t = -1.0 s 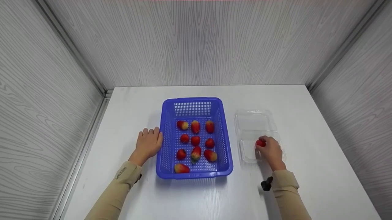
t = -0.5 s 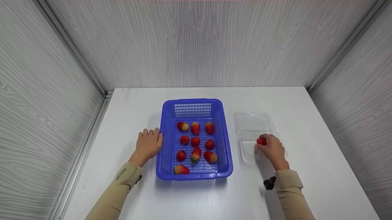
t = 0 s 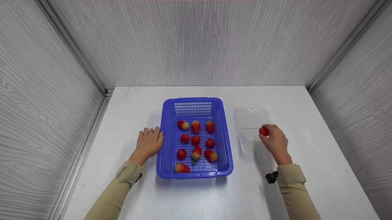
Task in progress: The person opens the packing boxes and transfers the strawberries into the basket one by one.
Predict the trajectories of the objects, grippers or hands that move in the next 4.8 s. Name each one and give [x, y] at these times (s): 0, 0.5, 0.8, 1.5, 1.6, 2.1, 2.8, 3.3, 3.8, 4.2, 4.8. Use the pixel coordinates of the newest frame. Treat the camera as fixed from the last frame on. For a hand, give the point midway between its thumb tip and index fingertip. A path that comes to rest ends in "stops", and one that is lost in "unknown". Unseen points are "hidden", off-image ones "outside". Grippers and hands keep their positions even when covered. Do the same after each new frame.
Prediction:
small red strawberry: [263, 131] [261, 121] [250, 121] [204, 153] [202, 158] [198, 167] stops
left hand: [157, 131] [158, 131] [157, 131] [158, 131] [158, 131] [158, 131] [158, 132] [158, 131] [159, 144] stops
right hand: [259, 128] [257, 117] [245, 118] [200, 150] [198, 156] [195, 164] [194, 160] [220, 141] [224, 153] [226, 152] [255, 150]

